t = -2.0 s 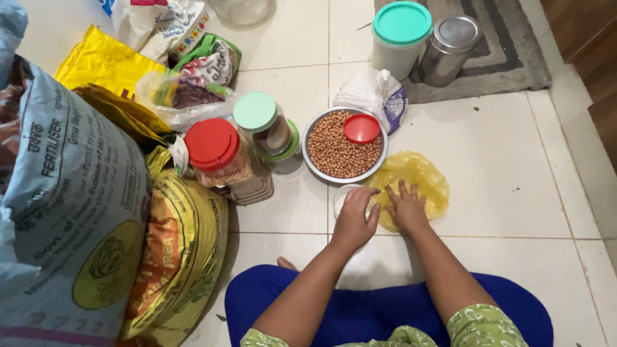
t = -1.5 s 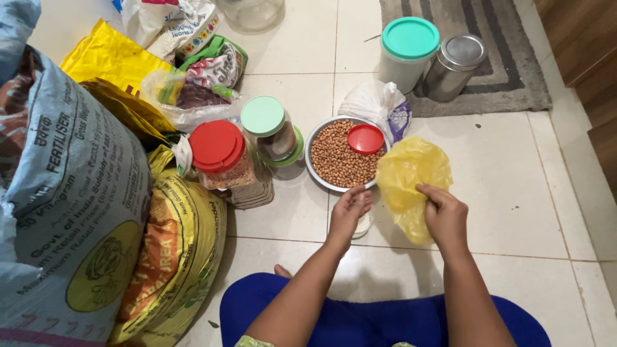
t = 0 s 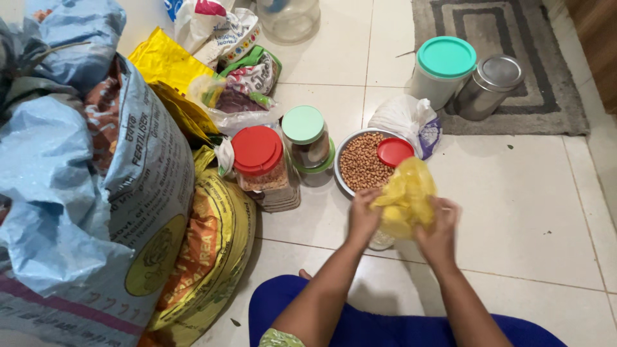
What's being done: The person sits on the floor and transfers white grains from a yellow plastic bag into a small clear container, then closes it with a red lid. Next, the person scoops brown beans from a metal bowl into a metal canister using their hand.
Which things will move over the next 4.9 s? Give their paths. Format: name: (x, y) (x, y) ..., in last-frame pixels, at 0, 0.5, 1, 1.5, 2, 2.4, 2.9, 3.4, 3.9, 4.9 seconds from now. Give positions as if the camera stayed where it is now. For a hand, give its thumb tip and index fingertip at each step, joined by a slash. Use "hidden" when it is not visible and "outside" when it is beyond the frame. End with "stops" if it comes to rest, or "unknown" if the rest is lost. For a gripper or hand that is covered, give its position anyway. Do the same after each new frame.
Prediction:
thin yellow plastic bag: (407, 198) (415, 158) (229, 86) (233, 81) stops
small red lid: (395, 151) (395, 151) (395, 151) (394, 149) (416, 159) (412, 234) (397, 232) (427, 223) (435, 216) (430, 215)
small clear container of white grains: (381, 238) (381, 238) (381, 238) (381, 238) (384, 227) (392, 242) (382, 241) (400, 228) (401, 213) (400, 213)
left hand: (383, 207)/(383, 193) (374, 183)/(373, 177) (354, 171)/(352, 165) (377, 205)/(373, 187) (371, 217)/(375, 206) (389, 219)/(387, 220) (385, 230)/(384, 219) (383, 203)/(383, 201) (387, 200)/(390, 190) (391, 209)/(385, 189)
right hand: (421, 224)/(430, 199) (420, 185)/(432, 167) (276, 102)/(262, 67) (394, 165)/(401, 149) (427, 182)/(430, 173) (432, 228)/(426, 226) (392, 267)/(394, 215) (409, 245)/(430, 199) (422, 252)/(432, 199) (417, 230)/(429, 196)

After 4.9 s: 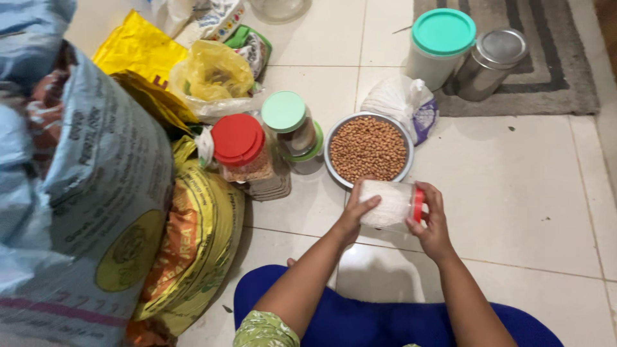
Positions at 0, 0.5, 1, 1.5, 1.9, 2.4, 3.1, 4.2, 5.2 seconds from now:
small red lid: (417, 205) (382, 204) (302, 170) (280, 139) (293, 143) (301, 137) (296, 140) stops
small clear container of white grains: (388, 203) (367, 210) (298, 187) (293, 169) (304, 169) (312, 161) (303, 158) stops
jar with mint lid and dark contents: (290, 123) (290, 123) (285, 111) (268, 77) (263, 83) stops
short jar with green lid: (305, 157) (305, 157) (299, 152) (277, 112) stops
metal bowl of brown beans: (368, 151) (368, 151) (368, 151) (368, 151) (368, 151) (368, 151) (366, 147) (438, 220) (420, 222)
steel canister: (488, 67) (488, 67) (488, 67) (488, 67) (488, 67) (488, 67) (488, 67) (515, 84) (426, 213)
round steel lid: (502, 47) (502, 47) (502, 47) (502, 47) (502, 47) (502, 47) (502, 47) (538, 55) (468, 217)
left hand: (378, 199)/(374, 179) (373, 236)/(367, 174) (309, 205)/(294, 144) (303, 161)/(264, 127) (316, 162)/(275, 137) (318, 159)/(294, 142) (350, 176)/(336, 156) (414, 209)/(414, 181) (418, 250)/(439, 209)
right hand: (406, 219)/(418, 184) (372, 223)/(399, 178) (312, 144)/(317, 130) (293, 97)/(299, 90) (324, 118)/(308, 106) (305, 160)/(316, 140) (399, 172)/(409, 167) (500, 85)/(555, 50) (432, 236)/(476, 201)

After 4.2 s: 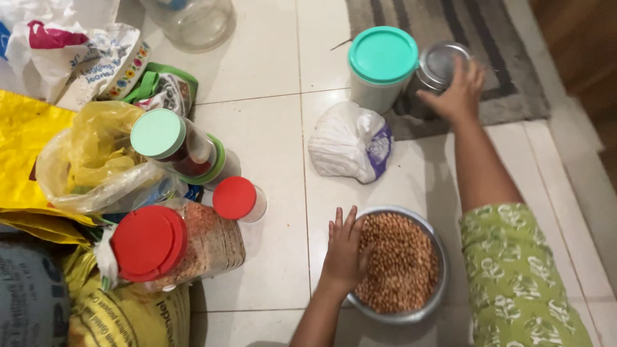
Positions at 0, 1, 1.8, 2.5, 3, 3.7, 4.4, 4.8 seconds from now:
metal bowl of brown beans: (393, 264) (371, 299) (371, 299) (367, 261) (433, 200) (397, 245) (392, 257) (392, 257)
steel canister: (433, 85) (384, 240) (294, 224) (286, 228) (308, 225) (318, 257) (318, 262) (313, 250)
round steel lid: (444, 63) (419, 272) (447, 250) (468, 270) stops
left hand: (370, 245)/(363, 216) (384, 291)/(392, 248) (320, 253)/(264, 232) (315, 252)/(254, 236) (335, 253)/(284, 235) (320, 286)/(292, 268) (301, 258)/(281, 242) (292, 263)/(285, 249)
right hand: (419, 94)/(457, 54) (394, 271)/(426, 222) (427, 237)/(464, 206) (403, 239)/(401, 238) (456, 211)/(452, 201) (428, 240)/(430, 243) (389, 266)/(397, 259) (377, 284)/(370, 273)

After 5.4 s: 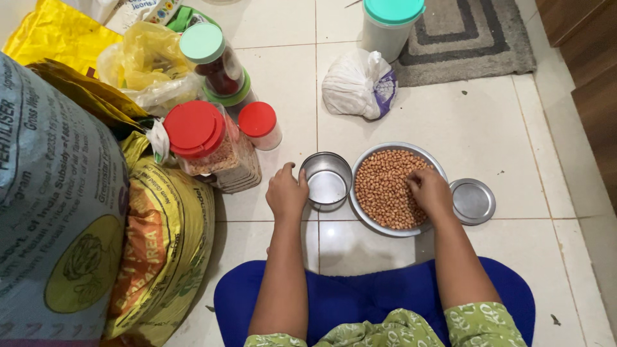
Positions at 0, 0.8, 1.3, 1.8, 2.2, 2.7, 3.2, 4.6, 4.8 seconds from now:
left hand: (303, 172)/(293, 166) (313, 171)/(302, 159) (313, 170)/(301, 158) (313, 170)/(303, 158) (311, 170)/(303, 160) (308, 169)/(302, 175) (304, 171)/(304, 167) stops
right hand: (409, 182)/(410, 178) (402, 184)/(400, 180) (408, 186)/(398, 179) (407, 181)/(411, 168) (372, 182)/(380, 169) (383, 169)/(386, 170) (413, 153)/(408, 162) (364, 154)/(357, 160) (393, 160)/(397, 159)

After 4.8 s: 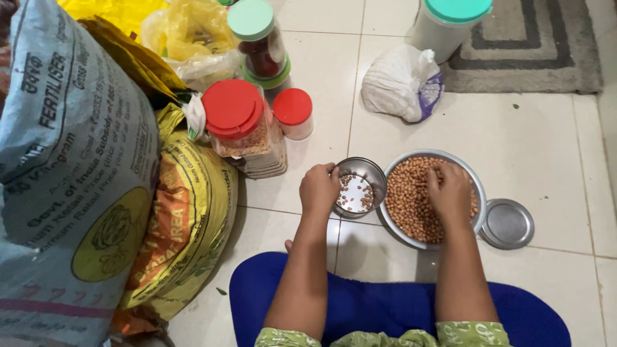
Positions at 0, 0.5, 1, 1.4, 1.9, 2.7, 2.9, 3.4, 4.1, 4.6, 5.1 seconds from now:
right hand: (432, 171)/(435, 170) (461, 193)/(479, 189) (430, 188)/(436, 185) (429, 180)/(427, 178) (464, 173)/(453, 174) (406, 161)/(392, 166) (396, 165)/(382, 166) (432, 206)/(439, 191) (404, 203)/(410, 179) (418, 188)/(423, 180) (450, 174)/(439, 178)

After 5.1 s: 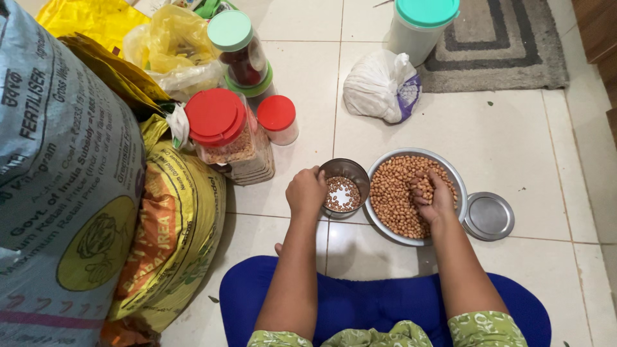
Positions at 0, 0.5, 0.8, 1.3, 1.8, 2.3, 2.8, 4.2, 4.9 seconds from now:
right hand: (431, 170)/(420, 175) (427, 171)/(421, 178) (426, 174)/(420, 176) (407, 161)/(401, 166) (386, 162)/(376, 163) (375, 168)/(363, 168) (388, 208)/(393, 185) (381, 181)/(385, 175) (418, 155)/(410, 170)

